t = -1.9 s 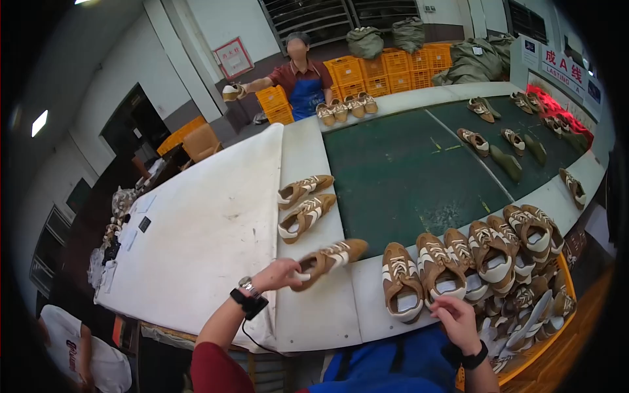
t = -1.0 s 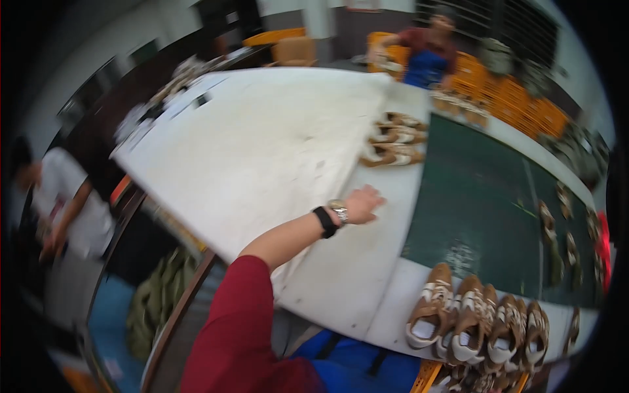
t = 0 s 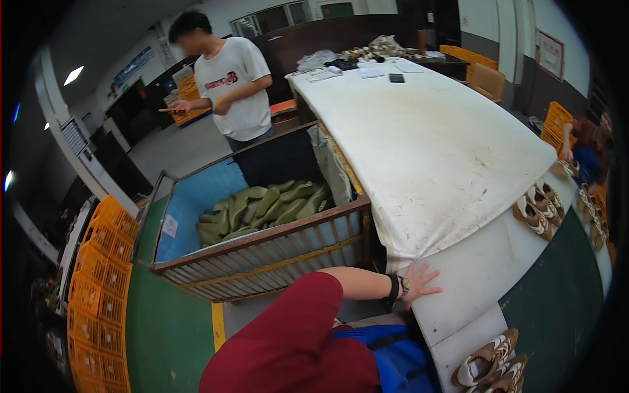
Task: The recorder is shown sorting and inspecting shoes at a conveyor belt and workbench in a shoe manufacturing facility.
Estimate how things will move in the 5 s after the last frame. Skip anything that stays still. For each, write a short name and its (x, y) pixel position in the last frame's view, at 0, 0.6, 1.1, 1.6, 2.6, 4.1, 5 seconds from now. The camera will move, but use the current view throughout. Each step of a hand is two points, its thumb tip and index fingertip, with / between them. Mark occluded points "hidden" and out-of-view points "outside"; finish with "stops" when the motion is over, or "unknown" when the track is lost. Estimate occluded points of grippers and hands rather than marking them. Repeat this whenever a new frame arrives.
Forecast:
left hand: (404, 311)/(442, 289) (396, 295)/(427, 280) (394, 283)/(433, 272) (392, 276)/(432, 266) (431, 325)/(462, 321) (456, 372)/(478, 370) outside
right hand: (431, 346)/(452, 326) outside outside outside unknown

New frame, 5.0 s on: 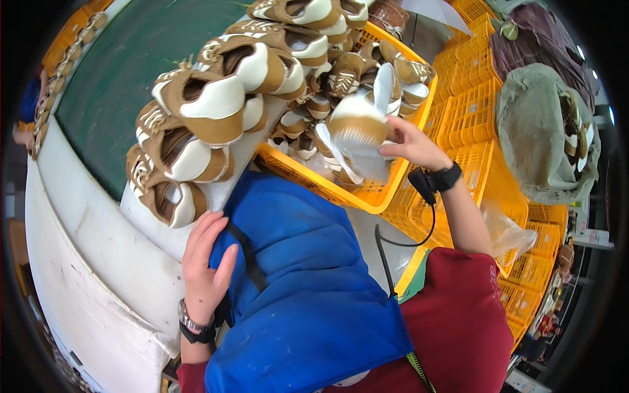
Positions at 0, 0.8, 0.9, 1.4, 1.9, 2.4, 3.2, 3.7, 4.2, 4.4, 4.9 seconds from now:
brown and white sneaker: (358, 133) (136, 264) (142, 261) (115, 275) (133, 259) (137, 243) (143, 229) stops
brown and white sneaker: hidden hidden hidden hidden hidden hidden hidden (337, 143) (292, 207) (289, 202) (273, 219)
brown and white sneaker: hidden hidden hidden hidden hidden hidden hidden (350, 122) (350, 122) (334, 136) (403, 89)
left hand: (230, 248)/(223, 222) (104, 312)/(99, 287) (114, 314)/(106, 288) (124, 332)/(96, 319) (171, 291)/(151, 278) (171, 280)/(160, 268) (163, 292)/(150, 276) (229, 267)/(225, 244) (292, 267)/(285, 252) (287, 263)/(279, 256) (273, 250)/(268, 240)
right hand: (383, 153)/(373, 130) (201, 265)/(211, 268) (187, 238)/(199, 248) (221, 191)/(205, 186) (264, 185)/(254, 186) (243, 221)/(235, 222) (316, 145)/(313, 142) (369, 127)/(366, 120) (333, 123)/(324, 119) (341, 116)/(350, 125) (414, 107)/(416, 102)

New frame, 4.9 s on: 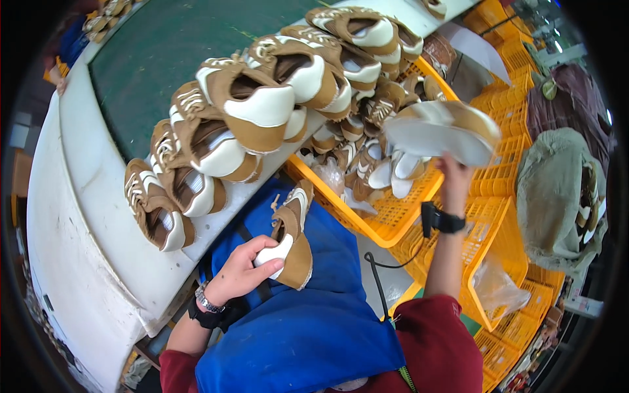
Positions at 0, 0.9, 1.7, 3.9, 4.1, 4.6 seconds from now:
brown and white sneaker: (291, 236) (81, 233) (82, 106) stops
brown and white sneaker: (440, 133) (165, 178) stops
brown and white sneaker: (418, 135) (418, 135) (405, 137) (70, 157) stops
brown and white sneaker: hidden hidden hidden (385, 155) (392, 178) (121, 255)
left hand: (282, 264)/(279, 252) (106, 262)/(98, 255) (102, 253)/(92, 229) (237, 283)/(244, 251) (255, 295)/(263, 250) (132, 308)/(125, 275)
right hand: (447, 153)/(450, 148) (288, 158)/(262, 142) (415, 138)/(409, 143) (393, 156)/(395, 152) (407, 165)/(422, 150) (159, 259)/(125, 268)

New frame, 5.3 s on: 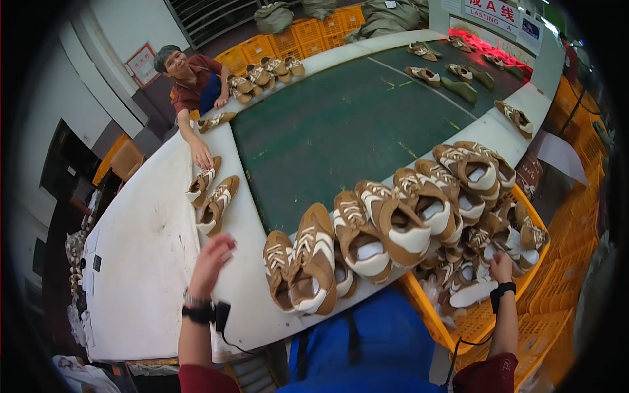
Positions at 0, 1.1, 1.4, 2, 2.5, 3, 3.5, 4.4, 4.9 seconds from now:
brown and white sneaker: (474, 293) (474, 293) (474, 298) (470, 310) (243, 285) (230, 261) (227, 236) (206, 181) (206, 181)
left hand: (226, 250)/(230, 241) (348, 359)/(358, 341) (345, 361)/(355, 342) (376, 362)/(390, 336) (246, 321)/(268, 293) (213, 279)/(224, 277) (228, 270)/(220, 255) (262, 316)/(263, 294) (298, 331)/(296, 304)
right hand: (494, 260)/(495, 258) (483, 280)/(486, 280) (475, 299)/(481, 291) (491, 322)/(479, 299) (315, 349)/(302, 334) (370, 317)/(365, 310) (413, 310)/(411, 305) (469, 291)/(469, 288) (455, 289)/(458, 286)

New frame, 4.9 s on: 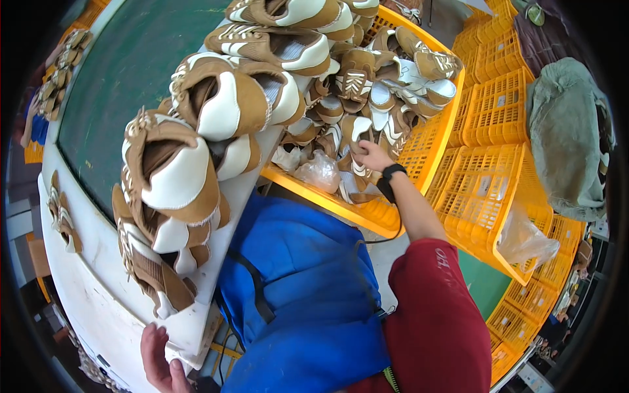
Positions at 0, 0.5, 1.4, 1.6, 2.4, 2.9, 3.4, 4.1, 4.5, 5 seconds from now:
brown and white sneaker: (361, 147) (409, 167) (119, 329) (108, 300) (81, 234) (81, 234) (81, 234) (81, 234) hidden hidden
brown and white sneaker: hidden hidden hidden hidden hidden (327, 146) (327, 147) (439, 105) (227, 256) (180, 276)
crumpled clear plastic bag: (318, 171) (318, 171) (318, 171) (318, 171) (318, 171) (347, 178) (351, 188) stops
left hand: (174, 354)/(152, 328) (235, 373)/(188, 368) (153, 362)/(130, 367) (116, 329)/(113, 323) (98, 310)/(91, 296) (199, 375)/(187, 342) (228, 369)/(217, 334) (246, 367)/(241, 343) (164, 355)/(125, 347) (153, 341)/(127, 327)
right hand: (355, 153)/(358, 147) (393, 221)/(397, 199) (157, 347)/(145, 354) (217, 264)/(191, 266) (360, 142)/(363, 142) (350, 182)/(352, 181) (322, 176)/(326, 166) (487, 145)/(462, 125) (368, 162)/(255, 180) (203, 342)/(189, 330)

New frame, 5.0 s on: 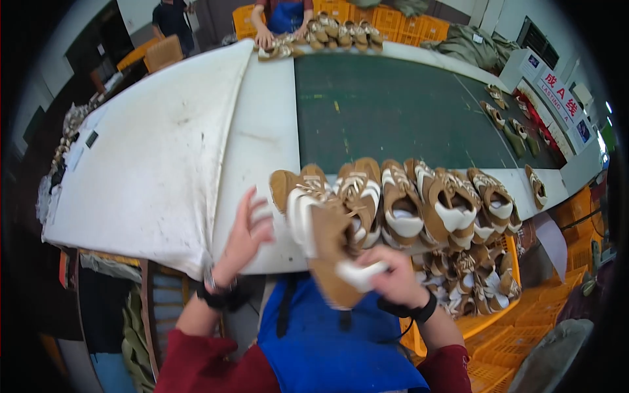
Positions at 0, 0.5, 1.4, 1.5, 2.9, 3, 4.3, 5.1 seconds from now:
brown and white sneaker: (322, 236) (261, 205) (217, 68) stops
brown and white sneaker: hidden hidden hidden hidden (456, 296) (461, 295) (349, 224) (485, 154)
crumpled clear plastic bag: (442, 300) (442, 300) (442, 300) (438, 297) (443, 274) stops
left hand: (271, 229)/(260, 194) (238, 209)/(256, 208) (340, 311)/(346, 290) (349, 306)/(352, 286) (367, 315)/(380, 301) (369, 314)/(383, 298) (251, 215)/(286, 218) (486, 174)/(479, 156)
right hand: (369, 277)/(358, 263) (360, 285)/(358, 264) (418, 308)/(418, 308) (406, 309)/(405, 308) (464, 317)/(471, 313) (469, 320)/(476, 314) (437, 185)/(416, 194) (473, 275)/(468, 270)

